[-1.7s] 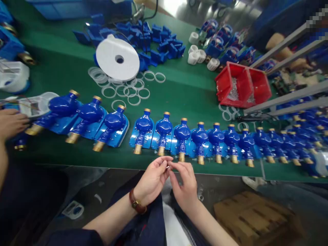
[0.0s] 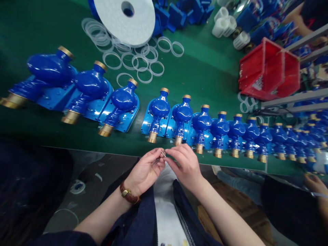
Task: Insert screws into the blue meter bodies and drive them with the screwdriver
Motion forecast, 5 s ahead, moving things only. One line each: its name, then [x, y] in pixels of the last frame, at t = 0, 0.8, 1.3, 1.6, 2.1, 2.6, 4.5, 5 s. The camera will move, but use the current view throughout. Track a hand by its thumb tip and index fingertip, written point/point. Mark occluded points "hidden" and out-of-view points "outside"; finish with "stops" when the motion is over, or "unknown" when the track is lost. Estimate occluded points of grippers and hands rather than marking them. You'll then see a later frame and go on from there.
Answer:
bunch of small silver screws: [163, 154] [156, 157] [150, 161] [149, 162] [146, 162] [144, 159] hidden hidden
left hand: [161, 151]/[161, 150] [158, 149]/[163, 145] [154, 151]/[154, 153] [156, 150]/[157, 146] [149, 150]/[150, 154] [147, 149]/[148, 148] [204, 147]/[205, 136] unknown
right hand: [169, 157]/[167, 151] [171, 135]/[172, 137] [169, 141]/[170, 132] [156, 160]/[154, 156] [169, 136]/[171, 136] [169, 135]/[171, 137] unknown

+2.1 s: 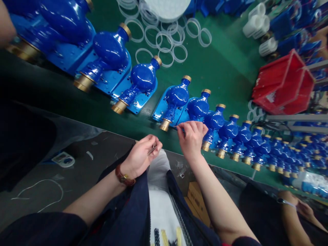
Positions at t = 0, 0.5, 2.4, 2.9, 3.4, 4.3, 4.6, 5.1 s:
black corded electric screwdriver: [281, 126] [281, 126] [281, 126] [281, 126] [278, 124] outside outside outside
left hand: [156, 138]/[157, 141] [154, 136]/[156, 135] [211, 146]/[213, 135] unknown

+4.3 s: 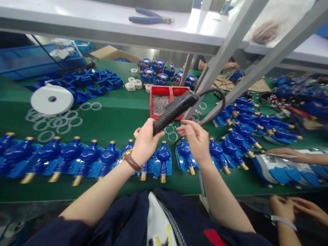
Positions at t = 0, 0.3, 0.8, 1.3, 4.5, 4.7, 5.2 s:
black corded electric screwdriver: [173, 111] [201, 131] [193, 153] hidden [166, 152] [162, 152] [161, 154]
left hand: [161, 133]/[157, 127] [178, 150]/[177, 140] [168, 183]/[171, 171] [174, 181]/[173, 167] [178, 179]/[176, 167] [176, 185]/[176, 169] [182, 186]/[177, 171]
right hand: [191, 126]/[187, 124] [191, 134]/[191, 123] [182, 150]/[188, 145] unknown

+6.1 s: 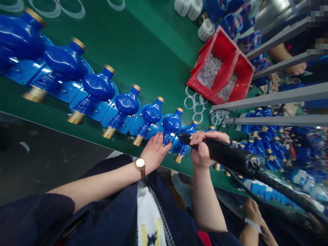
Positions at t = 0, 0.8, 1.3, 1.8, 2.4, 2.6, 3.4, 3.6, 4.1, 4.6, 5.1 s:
black corded electric screwdriver: [220, 152] [214, 143] [237, 159] [200, 136] [196, 129] [195, 128] [192, 134] [188, 129] [188, 127] [199, 130] [156, 114]
left hand: [165, 149]/[171, 141] [167, 147]/[172, 142] [166, 146]/[172, 141] [169, 146]/[174, 142] [171, 147]/[174, 143] [171, 147]/[174, 142] [148, 140]/[154, 134] [148, 141]/[156, 135] [148, 143]/[155, 135] [147, 139]/[154, 133] [151, 140]/[157, 135]
right hand: [200, 140]/[211, 136] [200, 136]/[200, 137] [217, 144]/[226, 137] [181, 127]/[191, 122] [180, 124]/[179, 127] [180, 122]/[183, 123] [170, 126]/[178, 125] [169, 121]/[178, 118] [171, 122]/[179, 117] [178, 124]/[187, 114] [141, 109]/[151, 100]

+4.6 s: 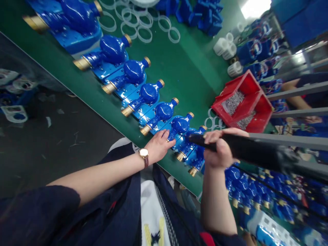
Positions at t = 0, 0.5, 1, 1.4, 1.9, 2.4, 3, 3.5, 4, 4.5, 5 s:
black corded electric screwdriver: [240, 148] [208, 127] [208, 122] [207, 125] [219, 133] [197, 125] [197, 124] [209, 123] [184, 96] [172, 84] [179, 97]
left hand: [167, 145]/[174, 140] [171, 146]/[177, 143] [172, 148]/[177, 145] [173, 149]/[177, 145] [167, 156]/[181, 148] [153, 135]/[161, 133] [154, 136]/[162, 133] [153, 135]/[162, 133] [157, 135]/[163, 132] stops
right hand: [221, 139]/[229, 133] [193, 120]/[203, 115] [193, 116]/[189, 122] [193, 119]/[191, 124] [201, 118]/[212, 116] [183, 113]/[193, 114] [185, 117]/[193, 115] [194, 116]/[199, 112] [167, 90]/[177, 89] [162, 84]/[162, 85] [165, 93]/[166, 102]

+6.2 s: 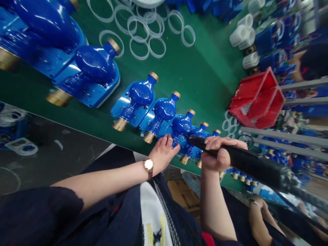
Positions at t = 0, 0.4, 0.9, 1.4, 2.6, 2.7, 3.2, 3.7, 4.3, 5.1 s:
black corded electric screwdriver: [238, 159] [234, 159] [278, 190] [233, 155] [220, 141] [232, 149] [221, 139] [217, 134] [244, 143] [182, 104]
left hand: [172, 149]/[178, 144] [172, 149]/[179, 144] [177, 153]/[181, 142] [178, 152]/[180, 143] [181, 158]/[183, 141] [177, 155]/[183, 142] [163, 139]/[164, 130] [163, 141]/[165, 131] [162, 138]/[163, 128] [165, 147]/[166, 133]
right hand: [220, 148]/[223, 147] [220, 149]/[224, 145] [262, 178]/[272, 164] [214, 142]/[223, 135] [202, 133]/[210, 127] [211, 137]/[221, 129] [201, 127]/[209, 124] [197, 124]/[201, 123] [216, 128]/[225, 118] [159, 88]/[173, 90]

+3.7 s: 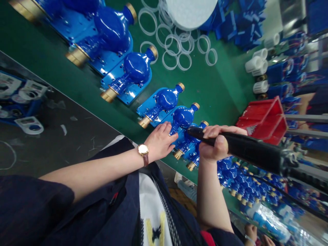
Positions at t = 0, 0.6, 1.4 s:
black corded electric screwdriver: [237, 146] [263, 157] [220, 116]
right hand: [219, 134]/[221, 134] [239, 140]/[247, 134] [200, 100]/[208, 104]

